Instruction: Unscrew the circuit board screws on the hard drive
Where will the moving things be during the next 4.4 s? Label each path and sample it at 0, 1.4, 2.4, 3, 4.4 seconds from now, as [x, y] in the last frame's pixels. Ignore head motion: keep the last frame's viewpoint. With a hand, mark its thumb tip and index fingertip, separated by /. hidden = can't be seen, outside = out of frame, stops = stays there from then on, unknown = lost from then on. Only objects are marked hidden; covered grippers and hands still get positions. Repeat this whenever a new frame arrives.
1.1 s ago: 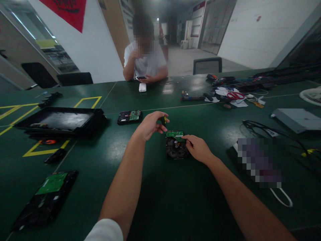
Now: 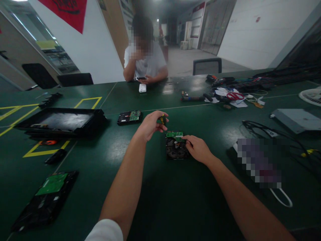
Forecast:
right hand: [187, 142]/[182, 138] [187, 142]/[181, 138] [187, 141]/[181, 138] [191, 134]/[187, 137] [184, 140]/[180, 137]

